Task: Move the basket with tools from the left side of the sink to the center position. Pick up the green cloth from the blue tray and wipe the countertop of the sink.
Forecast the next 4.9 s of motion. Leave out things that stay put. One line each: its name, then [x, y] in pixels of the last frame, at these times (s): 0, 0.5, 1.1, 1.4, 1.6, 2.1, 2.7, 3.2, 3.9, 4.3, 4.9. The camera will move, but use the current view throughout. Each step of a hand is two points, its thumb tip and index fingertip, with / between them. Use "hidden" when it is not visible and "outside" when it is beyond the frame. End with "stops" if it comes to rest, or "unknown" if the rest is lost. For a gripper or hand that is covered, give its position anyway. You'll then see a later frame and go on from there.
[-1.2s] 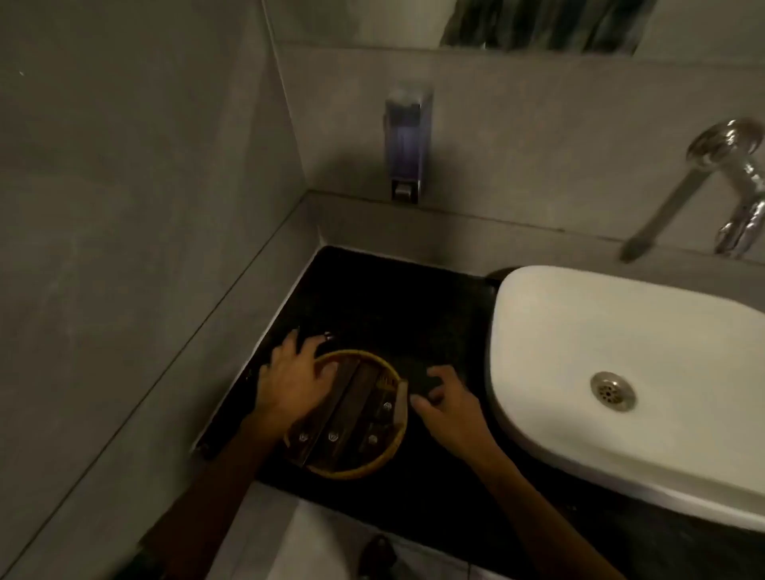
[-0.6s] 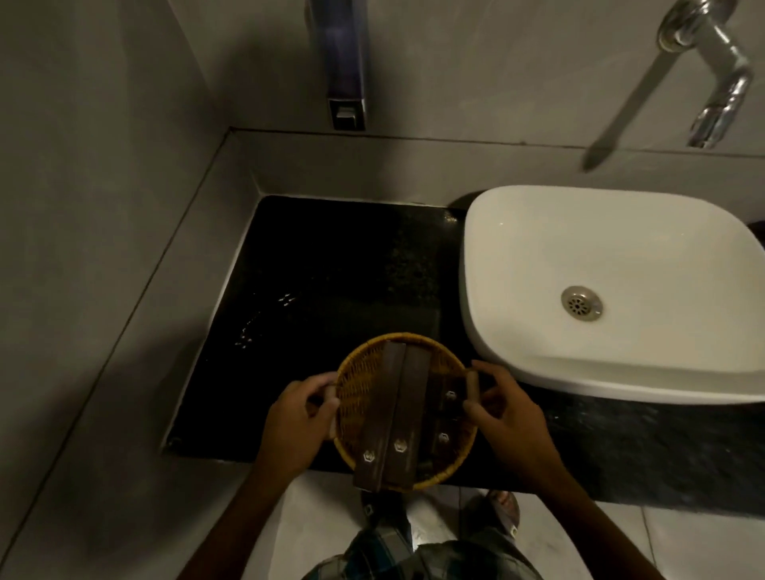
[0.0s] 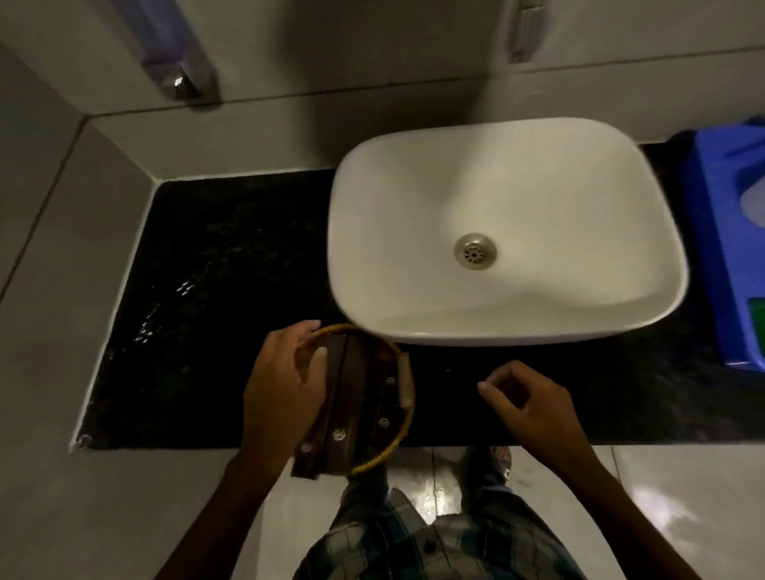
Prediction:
round wicker basket with brown boxes: [347, 399] [340, 379] stops
folded green cloth: [758, 325] outside outside [755, 274] [388, 327] [104, 387] [117, 288] [186, 240] [48, 379] [178, 272] [182, 234]
left hand: [321, 348]/[316, 321] outside outside [656, 270]/[610, 234] [390, 308]/[363, 274] [143, 385]/[130, 373] [159, 384]/[132, 371] [161, 385]/[124, 376] [99, 434]/[81, 424] [160, 345]/[148, 326] [188, 338]/[171, 317]
right hand: [479, 390]/[485, 390] outside outside [737, 284]/[708, 227] [444, 314]/[454, 257] [161, 362]/[167, 325] [161, 303]/[158, 270] [235, 250]/[238, 222] [121, 412]/[106, 390] [250, 282]/[255, 253] [218, 261]/[226, 228]

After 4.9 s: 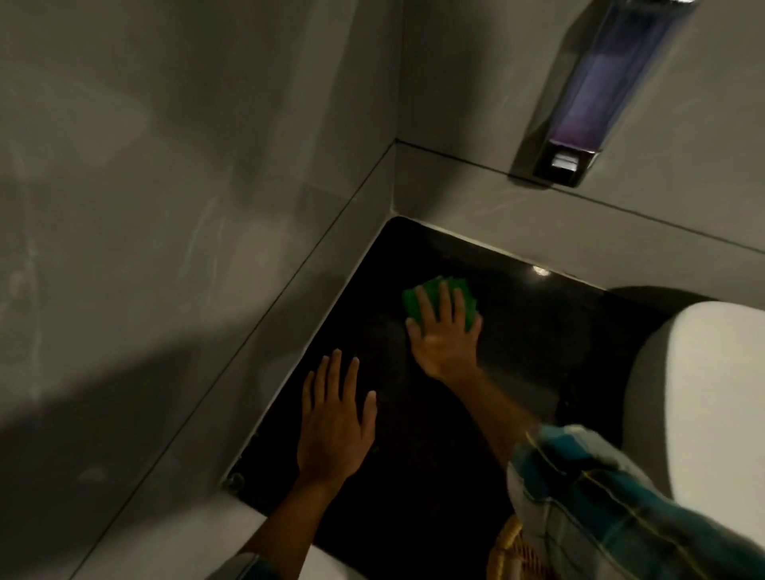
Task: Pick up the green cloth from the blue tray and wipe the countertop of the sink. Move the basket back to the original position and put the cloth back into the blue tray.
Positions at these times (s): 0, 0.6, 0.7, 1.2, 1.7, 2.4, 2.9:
round wicker basket with brown boxes: [516, 556] [516, 556] [516, 556] [471, 512] [373, 452] [381, 433] [381, 433]
folded green cloth: [440, 305] [479, 415] [479, 415] [479, 415] [479, 415] [520, 362] outside
left hand: [355, 393]/[337, 363] [345, 409]/[330, 382] [354, 401]/[348, 377] [390, 463]/[386, 426] [311, 414]/[305, 395] [382, 401]/[370, 379] outside
right hand: [398, 322]/[411, 293] [531, 480]/[525, 478] [584, 529]/[578, 536] [528, 512]/[536, 471] [437, 367]/[448, 364] [472, 347]/[460, 336] outside

